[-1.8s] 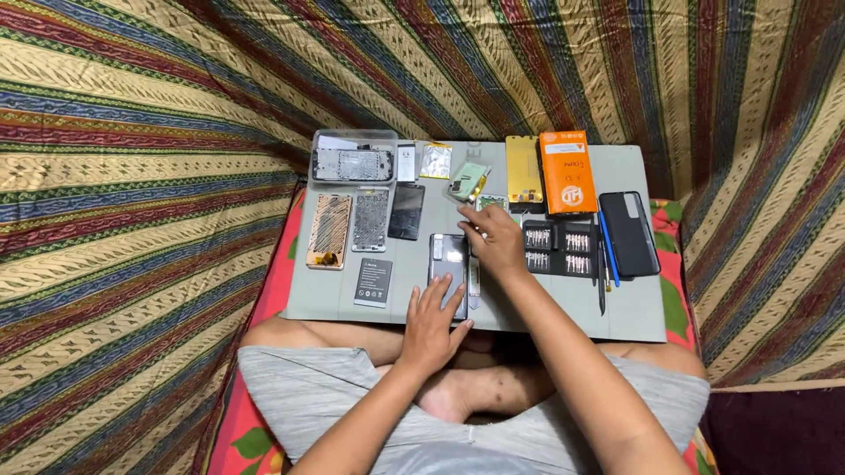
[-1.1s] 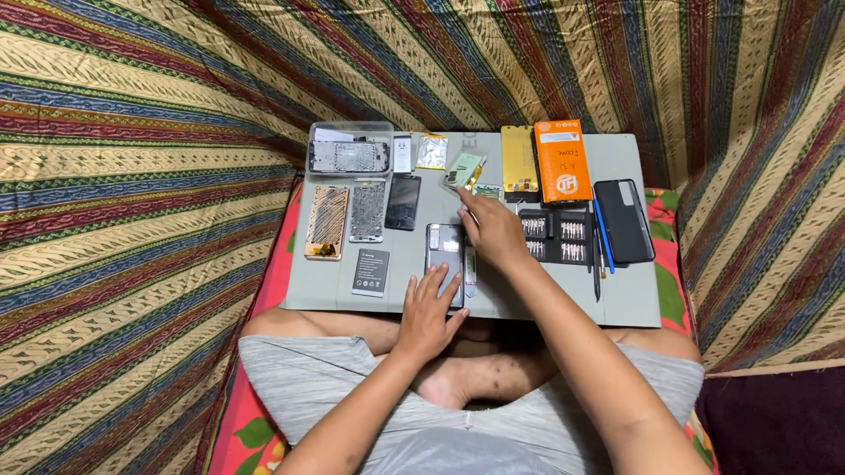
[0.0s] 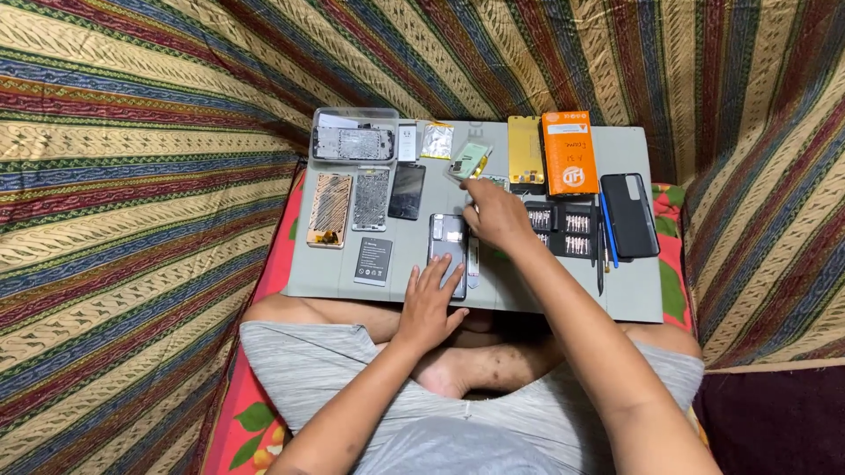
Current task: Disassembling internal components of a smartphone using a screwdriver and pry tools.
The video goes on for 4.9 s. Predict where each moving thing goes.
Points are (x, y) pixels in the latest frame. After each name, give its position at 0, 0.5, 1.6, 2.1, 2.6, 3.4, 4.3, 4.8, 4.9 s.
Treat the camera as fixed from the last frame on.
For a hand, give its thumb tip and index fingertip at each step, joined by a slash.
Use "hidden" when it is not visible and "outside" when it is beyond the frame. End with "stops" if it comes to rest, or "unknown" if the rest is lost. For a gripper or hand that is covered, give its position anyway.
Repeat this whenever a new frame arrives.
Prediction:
right hand: (471, 206)/(464, 187) (472, 207)/(467, 189) (482, 203)/(481, 185) (480, 206)/(478, 189) (471, 205)/(477, 205) (469, 194)/(467, 182) stops

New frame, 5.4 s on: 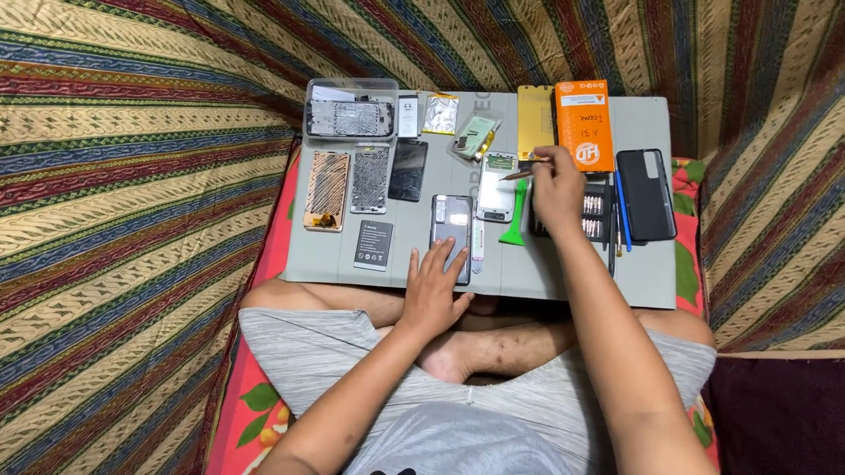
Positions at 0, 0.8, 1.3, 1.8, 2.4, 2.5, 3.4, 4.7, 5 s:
metal precision screwdriver: (523, 173) (544, 199) (543, 211) (539, 213) (540, 216) (541, 217) (544, 230) (503, 218) (484, 204)
green plastic pry tool: (516, 212) (516, 212) (516, 212) (516, 212) (516, 212) (516, 212) (516, 212) (546, 203) (544, 213)
white phone chassis with green circuit board: (496, 187) (496, 187) (496, 187) (529, 223) (530, 219) (529, 220) (493, 234) stops
left hand: (469, 295)/(465, 250) (505, 258)/(501, 230) (500, 275)/(501, 241) (512, 240)/(513, 223) (511, 212)/(513, 208) (511, 211)/(512, 208) (481, 235)/(484, 227) (475, 283)/(456, 239) (474, 283)/(456, 239)
right hand: (539, 166)/(535, 152) (561, 199)/(557, 190) (560, 214)/(556, 204) (557, 214)/(552, 205) (558, 216)/(552, 208) (560, 216)/(554, 207) (541, 232)/(539, 231) (520, 200)/(516, 203) (487, 209)/(491, 190)

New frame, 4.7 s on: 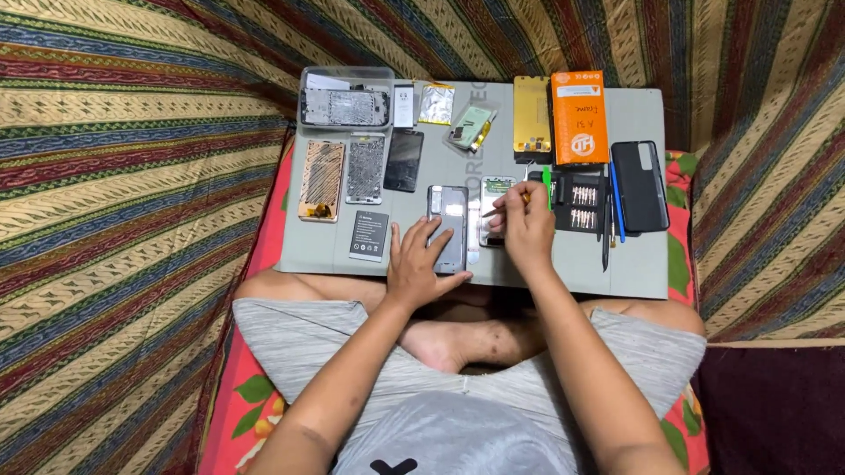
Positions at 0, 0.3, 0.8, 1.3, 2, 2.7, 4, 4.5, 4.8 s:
metal precision screwdriver: (500, 208) (481, 195) (475, 197) (476, 200) (466, 195) (475, 199) stops
right hand: (517, 191)/(512, 194) (484, 200)/(488, 181) (477, 200)/(475, 183) (475, 190)/(494, 197) (465, 188)/(475, 189) (487, 190)/(487, 186) (479, 190)/(481, 181) (479, 189)/(483, 176) (481, 192)/(492, 185)

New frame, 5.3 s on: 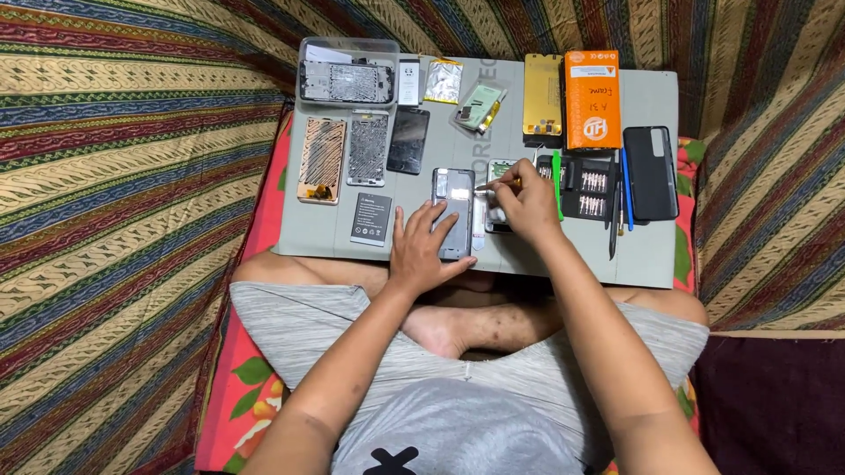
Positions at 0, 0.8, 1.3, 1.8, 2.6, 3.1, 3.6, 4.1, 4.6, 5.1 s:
metal precision screwdriver: (495, 187) (481, 180) (473, 174) (475, 173) (471, 169) hidden hidden hidden (468, 173) (471, 171)
left hand: (476, 258)/(458, 215) (476, 258)/(458, 215) (475, 259)/(458, 215) (475, 259)/(458, 215) (466, 191)/(469, 171) (464, 178)/(470, 187) (461, 178)/(474, 170) (466, 183)/(462, 183) (459, 206)/(449, 187) (462, 239)/(445, 216)
right hand: (496, 189)/(502, 184) (487, 179)/(489, 177) (473, 164)/(492, 170) (477, 174)/(483, 164) (477, 172)/(482, 166) (466, 167)/(485, 160) (462, 175)/(482, 161) (463, 172)/(475, 140) (472, 169)/(487, 168) (478, 168)/(488, 162)

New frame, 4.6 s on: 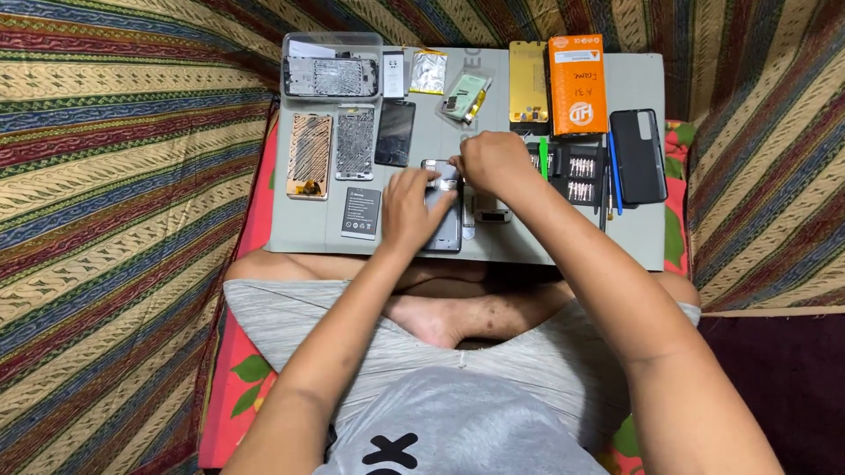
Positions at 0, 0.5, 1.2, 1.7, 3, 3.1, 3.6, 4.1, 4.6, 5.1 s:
left hand: (450, 197)/(439, 178) (455, 230)/(437, 208) stops
right hand: (462, 159)/(477, 158) (468, 158)/(478, 152) (473, 160)/(485, 157) (460, 168)/(457, 145) (471, 171)/(467, 151) (476, 168)/(473, 151) (479, 170)/(475, 156) (471, 169)/(480, 162) (457, 163)/(477, 163) (470, 169)/(462, 143)

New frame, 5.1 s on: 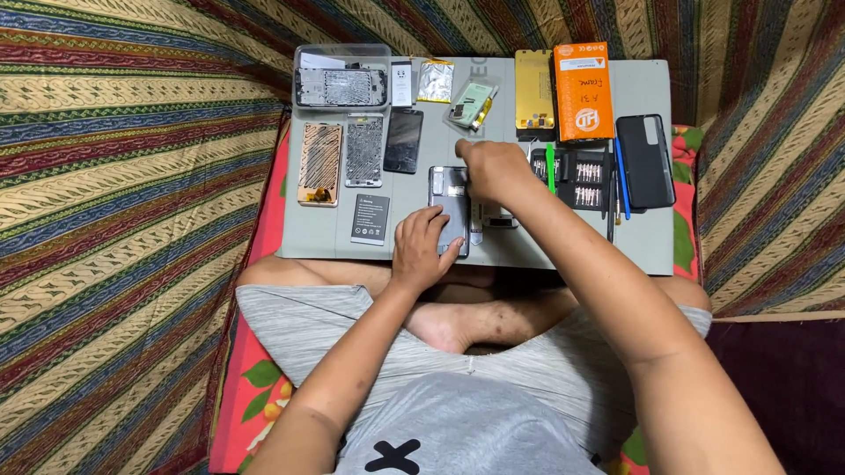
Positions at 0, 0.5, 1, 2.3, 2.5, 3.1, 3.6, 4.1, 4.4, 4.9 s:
right hand: (477, 176)/(469, 151) (480, 179)/(479, 166) (485, 180)/(485, 178) (483, 180)/(484, 177) (483, 180)/(484, 177) (482, 180)/(483, 178) (482, 175)/(493, 178) (482, 175)/(490, 174) stops

